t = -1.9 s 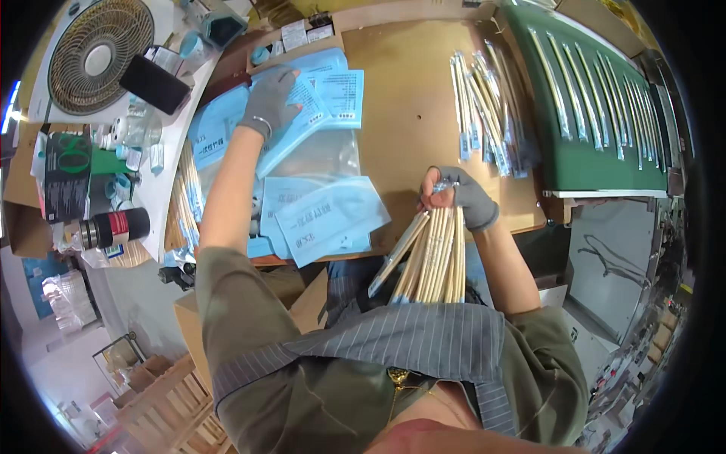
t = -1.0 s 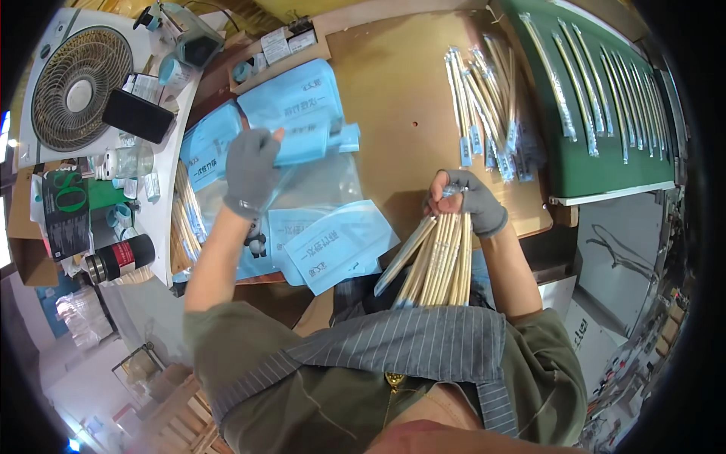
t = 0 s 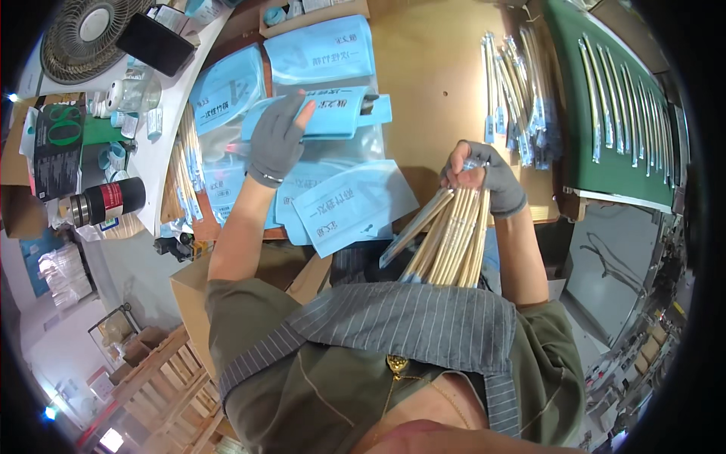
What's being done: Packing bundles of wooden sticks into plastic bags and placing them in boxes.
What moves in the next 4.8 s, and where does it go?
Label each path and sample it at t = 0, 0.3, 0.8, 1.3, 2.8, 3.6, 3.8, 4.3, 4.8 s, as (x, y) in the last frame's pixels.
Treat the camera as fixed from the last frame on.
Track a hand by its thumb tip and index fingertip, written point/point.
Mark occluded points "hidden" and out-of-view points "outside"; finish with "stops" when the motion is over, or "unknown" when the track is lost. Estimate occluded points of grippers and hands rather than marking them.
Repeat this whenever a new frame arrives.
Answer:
bundle of wrapped wooden sticks: (454, 234) (451, 227) (449, 217) (454, 219) (452, 225) (455, 238) (458, 244) (455, 244) (456, 251)
blue panda plastic bag: (289, 127) (289, 120) (281, 138) (282, 135) (278, 159) (273, 169) (274, 169) (277, 165) (272, 172)
left hand: (295, 125)/(311, 102) (310, 79)/(318, 51) (324, 73)/(315, 37) (315, 76)/(321, 65) (327, 96)/(318, 54) (310, 113)/(309, 92) (316, 111)/(311, 82) (320, 108)/(315, 85) (312, 124)/(299, 103)
right hand: (465, 178)/(458, 170) (459, 175)/(453, 168) (454, 169)/(450, 164) (458, 169)/(453, 165) (460, 174)/(452, 167) (458, 185)/(452, 178) (465, 190)/(459, 183) (462, 190)/(455, 182) (467, 194)/(461, 185)

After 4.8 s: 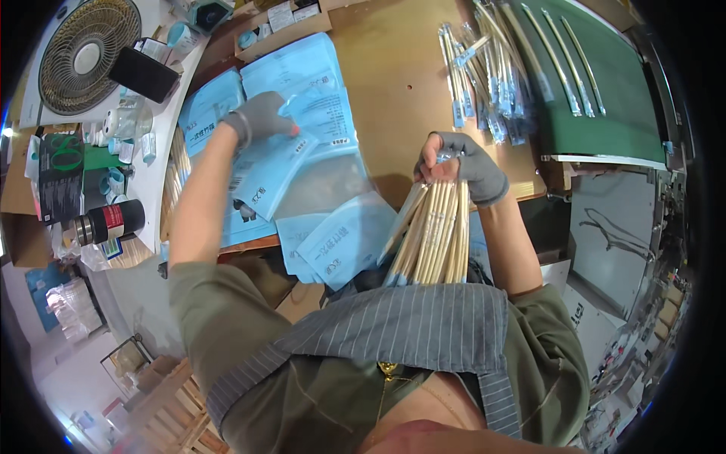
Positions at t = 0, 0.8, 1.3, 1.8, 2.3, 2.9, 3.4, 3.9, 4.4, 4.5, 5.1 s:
bundle of wrapped wooden sticks: (434, 229) (442, 260) (424, 265) (403, 246) (398, 258) (383, 226) (227, 141) (297, 141) stops
blue panda plastic bag: (259, 182) (301, 126) (304, 121) (316, 116) (355, 129) (382, 198) (228, 114) (293, 128) stops
bundle of wrapped wooden sticks: (484, 79) (484, 79) (484, 79) (484, 79) (484, 79) (484, 79) (484, 79) (473, 77) (440, 84) (438, 66) (461, 239)
left hand: (290, 132)/(278, 115) (337, 215)/(331, 187) (296, 192)/(292, 193) (349, 172)/(346, 176) (364, 235)/(362, 211) (374, 286)/(378, 270) (165, 164)/(161, 119) (393, 149)/(380, 131) (443, 54)/(437, 67) (455, 68)/(440, 57) (460, 220)/(471, 194)
right hand: (437, 172)/(432, 166) (454, 206)/(444, 197) (420, 218)/(410, 207) (369, 199)/(346, 185) (390, 228)/(383, 213) (414, 269)/(436, 252) (304, 101)/(310, 64) (473, 39)/(499, 25) (444, 55)/(442, 67) (449, 52)/(437, 49) (457, 192)/(449, 135)

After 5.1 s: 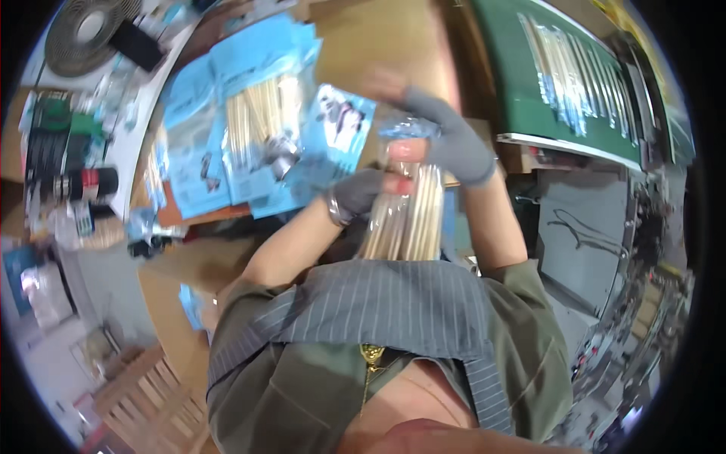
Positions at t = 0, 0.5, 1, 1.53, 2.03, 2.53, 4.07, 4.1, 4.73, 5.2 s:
bundle of wrapped wooden sticks: (263, 117) (263, 117) (258, 117) (273, 103) (279, 87) (161, 200) (203, 310) stops
blue panda plastic bag: (263, 111) (263, 111) (259, 117) (274, 106) (280, 88) (172, 222) (200, 310) stops
bundle of wrapped wooden sticks: (408, 204) (390, 228) (396, 221) (408, 231) (405, 229) (395, 228) (417, 227) (413, 229) (377, 224) (368, 243)
blue panda plastic bag: (335, 131) (335, 131) (335, 131) (335, 131) (335, 131) (335, 131) (284, 125) (287, 128) (275, 132) (317, 156)
left hand: (406, 182)/(420, 164) (250, 120)/(226, 131) (273, 178)/(271, 149) (295, 168)/(284, 149) (278, 118)/(268, 133) (149, 252)/(138, 207) (335, 136)/(324, 140) (330, 134)/(318, 141) (332, 137)/(332, 132) (335, 229)/(339, 208)
right hand: (394, 143)/(390, 98) (393, 155)/(394, 166) (408, 144)/(405, 156) (428, 155)/(421, 165) (424, 156)/(416, 164) (409, 145)/(410, 151) (428, 162)/(414, 160) (416, 160)/(399, 155) (356, 159)/(338, 143) (377, 208)/(359, 210)

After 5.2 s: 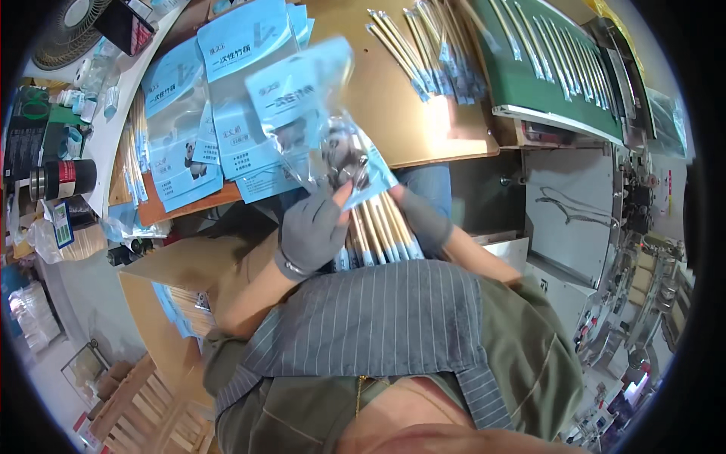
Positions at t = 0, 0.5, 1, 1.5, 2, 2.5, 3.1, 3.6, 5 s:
bundle of wrapped wooden sticks: (372, 221) (320, 193) (326, 106) (157, 203) (232, 356) (191, 317) stops
blue panda plastic bag: (320, 125) (308, 173) (271, 85) (184, 213) (235, 359) (188, 317) stops
stack of blue panda plastic bags: (252, 96) (252, 96) (252, 96) (252, 96) (252, 96) (269, 87) (281, 109) (278, 131) (194, 127)
left hand: (340, 205)/(345, 180) (352, 241)/(358, 219) (139, 71)/(143, 82) (164, 267)/(172, 233) (209, 380)/(202, 382) (250, 115)/(230, 112) (260, 89)/(233, 107) (254, 114)/(237, 122) (162, 124)/(156, 128)
right hand: (381, 182)/(360, 187) (372, 229)/(370, 201) outside (189, 340)/(169, 346) (224, 187)/(212, 166) (320, 80)/(330, 78) (328, 94)/(344, 100) (315, 119)/(316, 105) (168, 94)/(158, 74)

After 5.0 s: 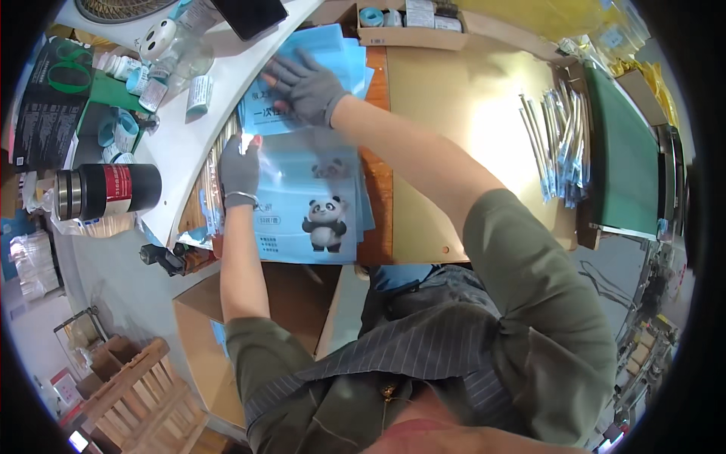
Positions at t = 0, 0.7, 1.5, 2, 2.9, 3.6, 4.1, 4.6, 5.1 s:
bundle of wrapped wooden sticks: (559, 142) (546, 142) (527, 154) (509, 291) (484, 299) (491, 285) (480, 278) (473, 271) (516, 288)
blue panda plastic bag: hidden hidden (290, 131) (290, 131) (294, 129) (385, 154) (393, 167) (438, 177) (509, 267)
blue panda plastic bag: hidden hidden hidden hidden hidden (393, 168) (421, 188) stops
left hand: (254, 137)/(242, 139) (320, 133)/(291, 119) (534, 167)/(514, 131) (510, 270)/(515, 238) (278, 202)/(271, 193) (443, 187)/(431, 192) (435, 192)/(435, 189) (479, 250)/(489, 233) (515, 268)/(530, 240)
right hand: (274, 106)/(264, 76) (551, 106)/(576, 106) (530, 153)/(511, 125) (515, 257)/(503, 202) (486, 242)/(476, 240) (494, 231)/(471, 209) (478, 228)/(454, 212) (482, 216)/(471, 213) (570, 254)/(576, 245)

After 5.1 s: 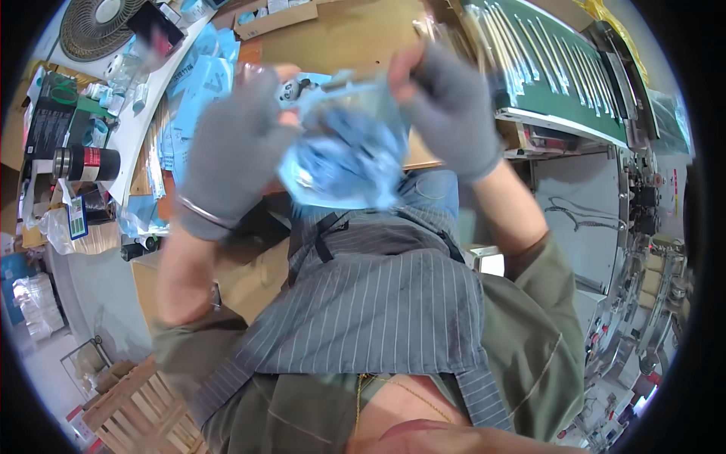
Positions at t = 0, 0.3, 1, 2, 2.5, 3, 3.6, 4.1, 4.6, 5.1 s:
bundle of wrapped wooden sticks: (344, 153) (335, 80) (174, 205) (201, 309) hidden hidden hidden hidden hidden hidden
blue panda plastic bag: (343, 142) (313, 62) (193, 249) (193, 313) hidden hidden hidden hidden hidden hidden
bundle of wrapped wooden sticks: (445, 40) (445, 40) hidden (448, 61) (403, 61) (400, 69) stops
left hand: (289, 112)/(300, 87) (222, 83)/(228, 83) (186, 325)/(157, 271) (261, 153)/(255, 139) (381, 74)/(363, 56) (375, 69)/(354, 52) (366, 71)/(345, 52) (376, 72)/(352, 53) stops
right hand: (390, 97)/(390, 85) outside (274, 289)/(225, 299) (374, 74)/(390, 36) (403, 57)/(419, 54) (407, 146)/(427, 122) (400, 147)/(422, 121) (408, 147)/(428, 122) stops

